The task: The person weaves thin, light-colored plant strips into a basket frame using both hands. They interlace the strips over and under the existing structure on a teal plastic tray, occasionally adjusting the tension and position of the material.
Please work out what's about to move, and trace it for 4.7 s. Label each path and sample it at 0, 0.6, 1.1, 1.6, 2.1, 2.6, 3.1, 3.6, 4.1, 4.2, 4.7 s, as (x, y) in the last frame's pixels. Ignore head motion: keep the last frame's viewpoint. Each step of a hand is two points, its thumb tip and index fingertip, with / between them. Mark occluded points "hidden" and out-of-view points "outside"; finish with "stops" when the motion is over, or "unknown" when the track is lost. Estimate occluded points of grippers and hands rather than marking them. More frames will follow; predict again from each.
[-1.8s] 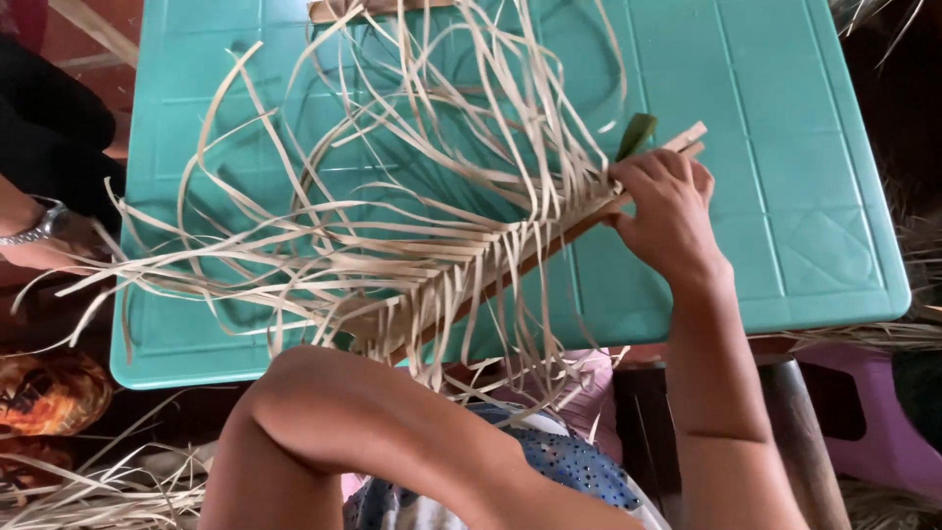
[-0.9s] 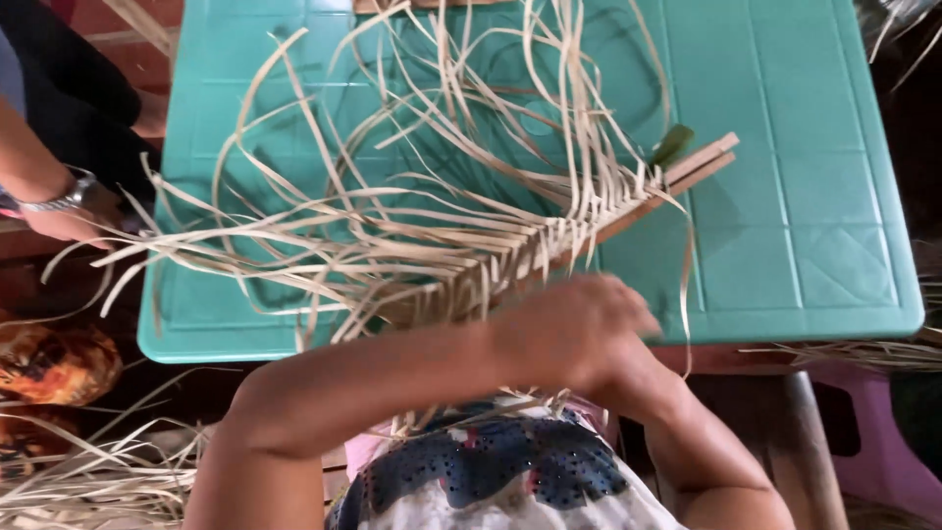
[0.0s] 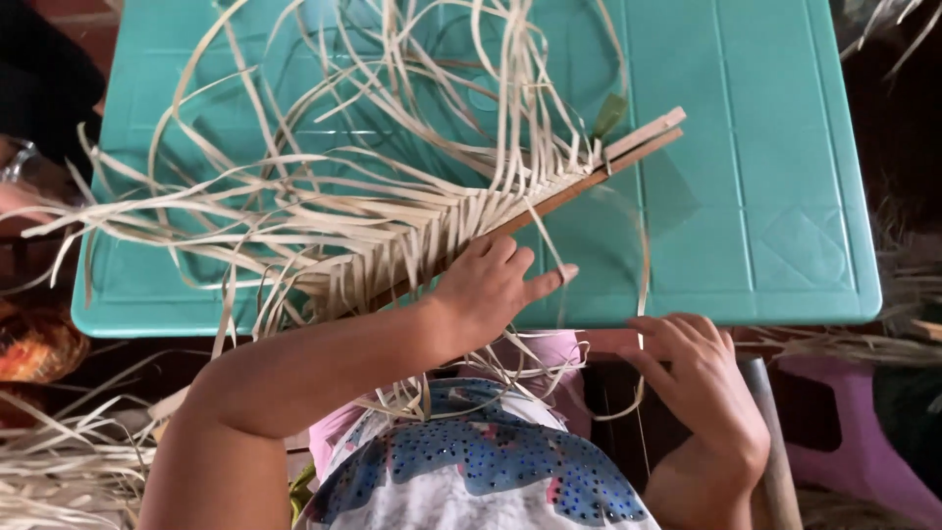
woven palm-strip panel in wooden clamp: (434, 241) (438, 237) (437, 234) (448, 233) (442, 232) (456, 228) stops
left hand: (505, 285)/(572, 267) (525, 345)/(531, 343) (516, 235)/(506, 229) (506, 181)/(515, 180) (251, 147)/(248, 111) (491, 194)/(489, 180) (481, 184)/(478, 193) (481, 175)/(483, 180) (476, 172)/(460, 193) stops
right hand: (631, 351)/(632, 324) (538, 190)/(533, 185) (526, 176)/(550, 186) (411, 113)/(381, 106) (538, 186)/(532, 188) (528, 178)/(524, 188) (542, 166)/(544, 168) (538, 139)/(538, 139) (512, 158)/(520, 149) (505, 176)/(514, 163) (480, 219)/(481, 215)

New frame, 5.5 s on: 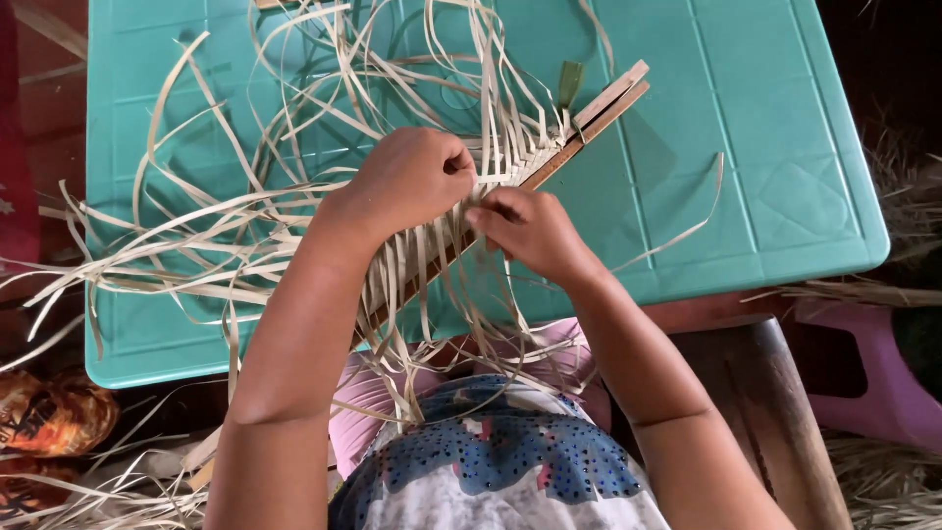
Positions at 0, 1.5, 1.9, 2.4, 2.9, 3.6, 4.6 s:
left hand: (464, 171)/(441, 190) (466, 172)/(446, 190) (471, 166)/(445, 187) (486, 160)/(448, 184) (473, 165)/(440, 175) (479, 172)/(450, 181) (484, 152)/(450, 170)
right hand: (478, 212)/(477, 220) (488, 207)/(496, 210) (536, 185)/(542, 175) (484, 206)/(490, 204) (560, 28)/(545, 31) (498, 184)/(506, 183) (551, 168)/(548, 162)

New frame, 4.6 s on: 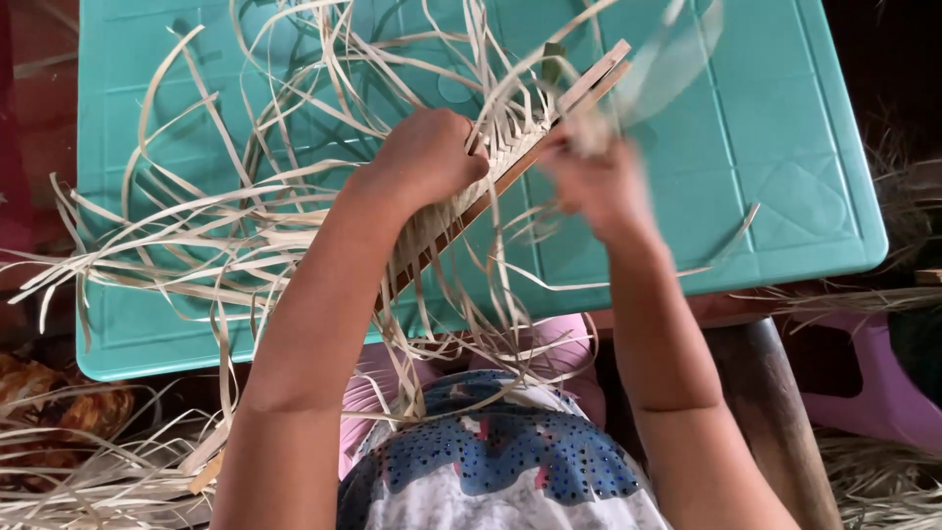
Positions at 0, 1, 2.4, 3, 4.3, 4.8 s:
woven palm-strip panel in wooden clamp: (437, 221) (440, 215) (438, 220) (447, 220) (421, 230) (406, 235)
left hand: (478, 149)/(442, 167) (484, 152)/(449, 174) (486, 163)/(447, 171) (525, 110)/(508, 111) (337, 84)/(357, 93) (567, 325)/(516, 300)
right hand: (545, 166)/(542, 160) (511, 169)/(508, 162) (508, 166)/(517, 187) (535, 222)/(522, 209) (659, 252)/(642, 265) (685, 216)/(687, 214)

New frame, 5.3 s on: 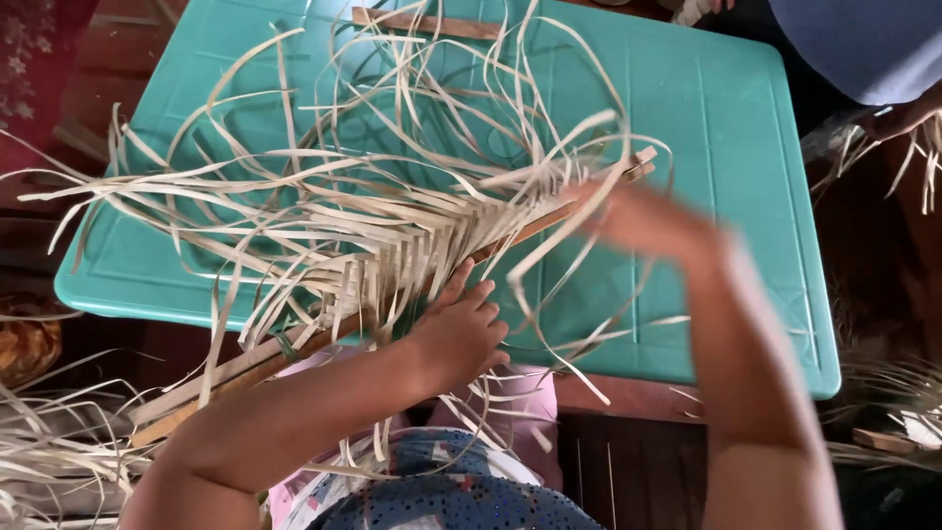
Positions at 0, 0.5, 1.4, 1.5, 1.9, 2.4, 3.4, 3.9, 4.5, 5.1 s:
woven palm-strip panel in wooden clamp: (419, 258) (418, 257) (429, 247) (429, 247) (439, 246) (438, 244) (460, 230) (463, 234) (448, 249) (460, 236)
left hand: (507, 360)/(491, 339) (493, 362)/(460, 362) (496, 327)/(506, 307) (503, 243)/(492, 230) (494, 211)/(483, 194) (500, 182)/(492, 175) (593, 104)/(594, 103) (558, 258)/(549, 246) (492, 186)/(477, 193) (512, 195)/(508, 196)

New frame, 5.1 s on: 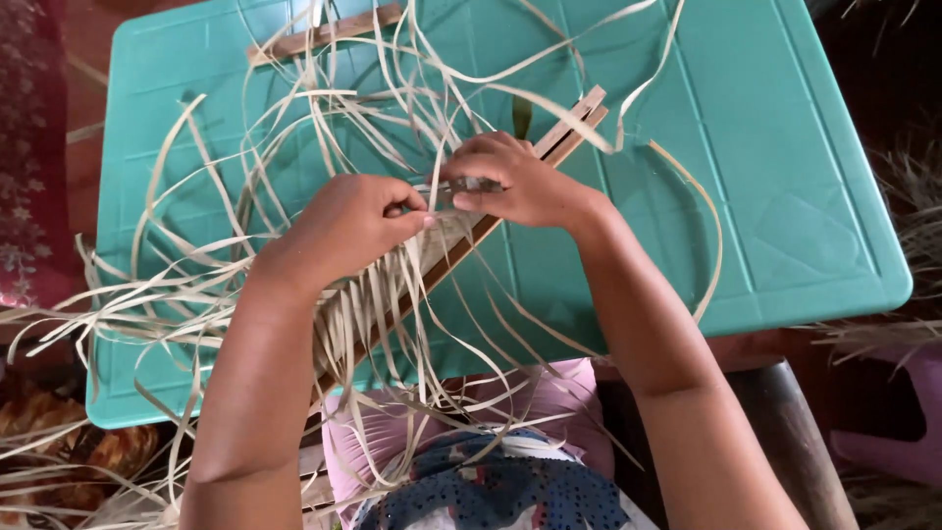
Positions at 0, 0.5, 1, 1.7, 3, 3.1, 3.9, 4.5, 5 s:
left hand: (421, 223)/(423, 221) (419, 218)/(421, 226) (416, 220)/(416, 227) (418, 211)/(414, 226) (426, 216)/(414, 229) (429, 214)/(421, 224) (433, 220)/(415, 228) (435, 211)/(417, 229) (442, 198)/(404, 229)
right hand: (449, 202)/(442, 180) (453, 185)/(454, 178) (433, 201)/(445, 195) (426, 232)/(430, 242) (438, 247)/(448, 254) (451, 220)/(453, 230) (445, 192)/(450, 203) (445, 244)/(449, 243) (452, 244)/(454, 247)

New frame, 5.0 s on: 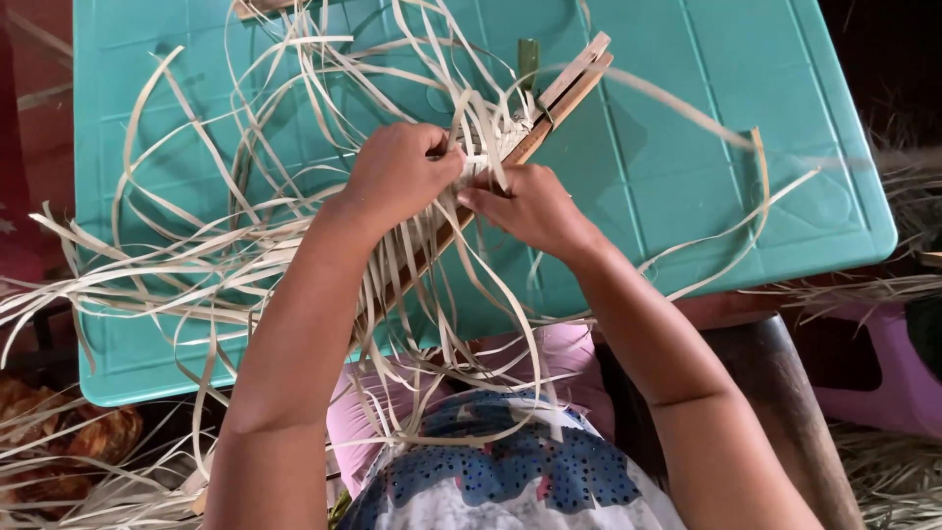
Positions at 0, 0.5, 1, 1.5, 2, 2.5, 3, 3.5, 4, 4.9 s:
left hand: (460, 148)/(423, 180) (455, 164)/(436, 178) (464, 162)/(438, 181) (468, 156)/(431, 175) (466, 146)/(435, 174) (476, 151)/(439, 174) (470, 155)/(442, 166) (481, 152)/(441, 162) (472, 139)/(446, 170) (471, 143)/(446, 169)
right hand: (470, 197)/(471, 200) (483, 102)/(485, 120) (465, 112)/(479, 127) (468, 197)/(475, 200) (479, 206)/(489, 218) (508, 136)/(502, 141) (538, 45)/(545, 76) (501, 138)/(503, 150) (491, 202)/(489, 201) (536, 241)/(542, 237)

